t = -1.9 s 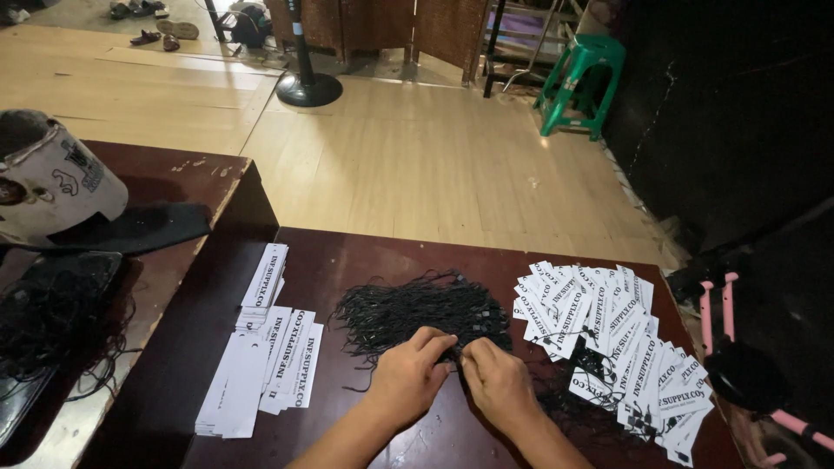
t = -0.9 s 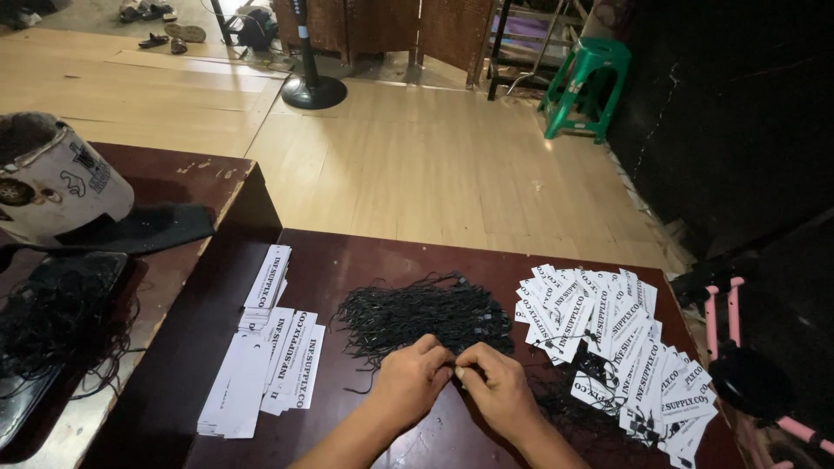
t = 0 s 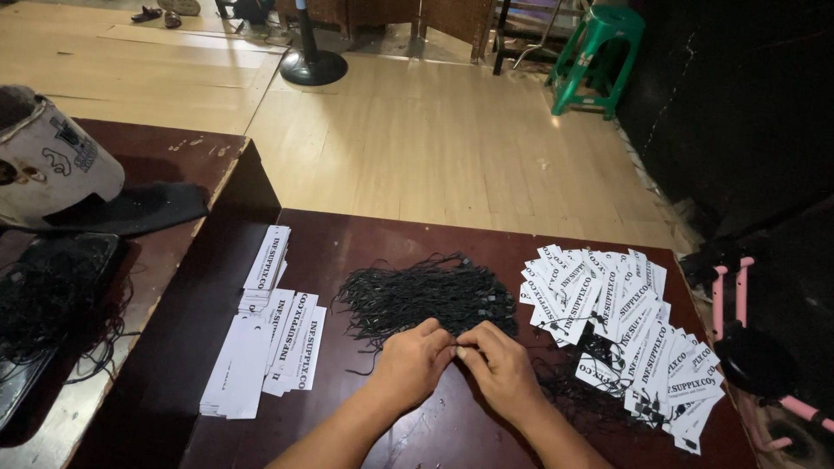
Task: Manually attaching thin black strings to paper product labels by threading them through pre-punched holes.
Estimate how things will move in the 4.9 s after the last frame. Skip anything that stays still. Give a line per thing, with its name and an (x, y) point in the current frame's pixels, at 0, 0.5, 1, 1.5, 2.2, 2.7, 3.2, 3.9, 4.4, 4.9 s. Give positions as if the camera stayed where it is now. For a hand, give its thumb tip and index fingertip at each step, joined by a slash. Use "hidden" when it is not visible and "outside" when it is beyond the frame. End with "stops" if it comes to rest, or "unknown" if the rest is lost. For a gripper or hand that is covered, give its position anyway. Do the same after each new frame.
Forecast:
thin black tag string: (456, 347) (472, 339) (466, 349) (464, 342) (473, 342) (466, 350) (457, 361) (456, 344) (451, 357) (454, 358)
left hand: (452, 345)/(448, 350) (446, 334)/(446, 312) (464, 355)/(460, 351) (452, 342)/(448, 344) (445, 337)/(445, 338) (446, 334)/(446, 337) (455, 348)/(458, 349) (440, 329)/(444, 323) (452, 353)/(461, 325) (448, 353)/(465, 330)
right hand: (462, 346)/(460, 348) (480, 334)/(475, 333) (471, 343)/(471, 340) (477, 336)/(470, 324) (495, 333)/(481, 336) (482, 341)/(479, 350) (457, 367)/(453, 352) (473, 360)/(474, 375) (455, 364)/(455, 366) (454, 360)/(455, 366)

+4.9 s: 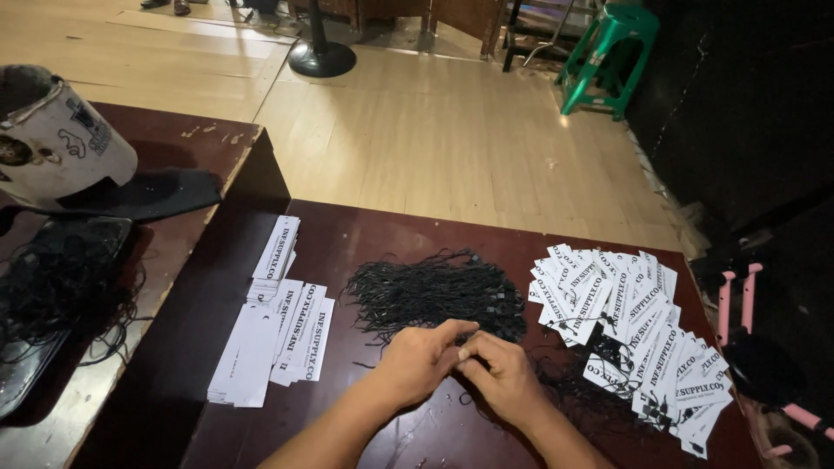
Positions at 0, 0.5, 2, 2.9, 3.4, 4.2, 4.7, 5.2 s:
white INF.SUPPLY.CO paper label: (254, 357) (254, 357) (326, 326) (321, 323) (448, 337) (427, 323) (437, 345) (431, 363)
thin black tag string: (461, 354) (461, 360) (466, 369) (465, 365) (468, 343) (457, 343) (465, 334) (456, 343)
left hand: (456, 349)/(473, 326) (454, 339)/(452, 333) (321, 327)/(331, 305) (317, 317)/(311, 300) (445, 345)/(458, 323) (427, 304)/(437, 293) (450, 324)/(463, 318) (453, 327)/(447, 335)
right hand: (461, 357)/(462, 362) (464, 346)/(465, 357) (464, 348)/(464, 356) (462, 346)/(462, 356) (472, 315)/(472, 320) (461, 333)/(459, 345) (469, 321)/(467, 329) (457, 337)/(463, 348)

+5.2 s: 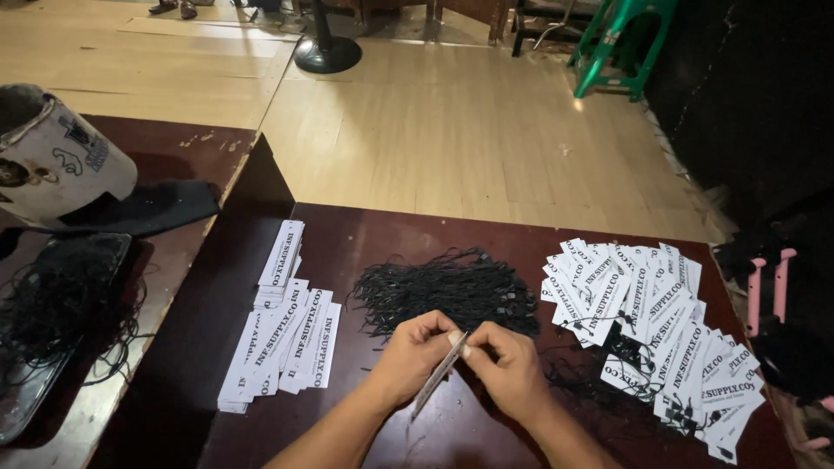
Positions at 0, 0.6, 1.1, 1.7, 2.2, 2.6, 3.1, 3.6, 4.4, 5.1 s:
white INF.SUPPLY.CO paper label: (439, 374) (436, 374) (435, 376) (441, 344) (483, 296) (501, 284) (520, 278) (505, 281) (465, 308) (466, 303)
thin black tag string: (465, 352) (466, 350) (467, 349) (470, 355) (474, 350) (476, 336) (485, 337) (490, 336) (471, 352) (473, 350)
left hand: (462, 335)/(455, 344) (464, 334)/(456, 345) (460, 331)/(455, 343) (398, 288)/(396, 303) (460, 347)/(458, 339) (445, 334)/(458, 330) (452, 348)/(465, 341) (454, 336)/(454, 310) (475, 350)/(471, 343) (473, 354)/(473, 332)
right hand: (466, 346)/(473, 357) (464, 347)/(471, 352) (468, 345)/(476, 348) (473, 342)/(463, 341) (494, 321)/(496, 327) (503, 315)/(507, 322) (509, 314)/(515, 317) (501, 318)/(506, 314) (473, 338)/(475, 342) (477, 334)/(477, 342)

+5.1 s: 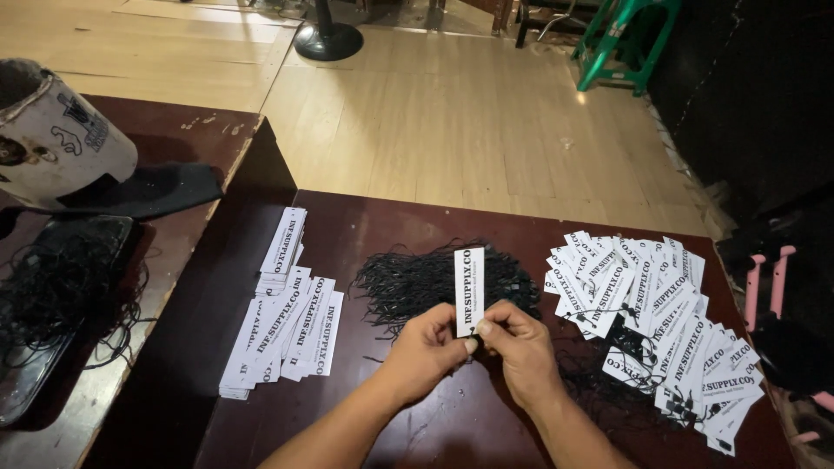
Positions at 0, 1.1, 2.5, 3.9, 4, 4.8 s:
white INF.SUPPLY.CO paper label: (469, 292) (525, 261) hidden hidden hidden hidden
thin black tag string: (476, 339) (518, 315) hidden hidden hidden hidden
left hand: (475, 343)/(476, 321) (481, 363)/(481, 359) (459, 325)/(463, 310) (462, 335)/(463, 320) (463, 337)/(464, 322) (470, 355)/(468, 344)
right hand: (480, 324)/(479, 331) (527, 303)/(532, 293) (585, 353)/(580, 346) (559, 347)/(563, 327) (563, 346)/(568, 326) (535, 359)/(538, 348)

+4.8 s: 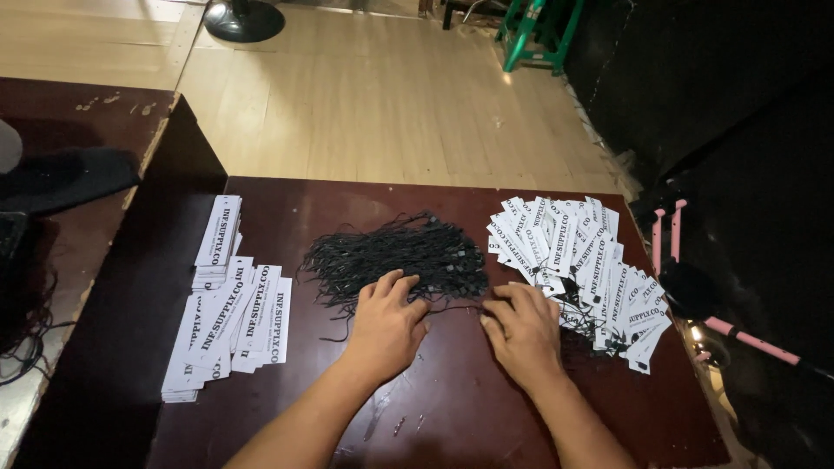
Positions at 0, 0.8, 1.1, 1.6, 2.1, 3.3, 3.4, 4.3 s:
thin black tag string: (459, 307) (459, 334) (488, 309) (492, 311) (500, 319) (423, 313) (424, 314) (427, 320)
left hand: (427, 322)/(424, 311) (449, 344)/(447, 335) (408, 286)/(410, 290) (369, 258)/(372, 268) (390, 270)/(385, 291) (425, 306)/(409, 322) (426, 307)/(406, 323) (314, 279)/(301, 281)
right hand: (487, 317)/(489, 306) (472, 329)/(472, 332) (505, 308)/(504, 310) (512, 308)/(512, 309) (504, 312)/(507, 307) (428, 311)/(427, 312) (428, 309)/(429, 314) (429, 302)/(430, 311)

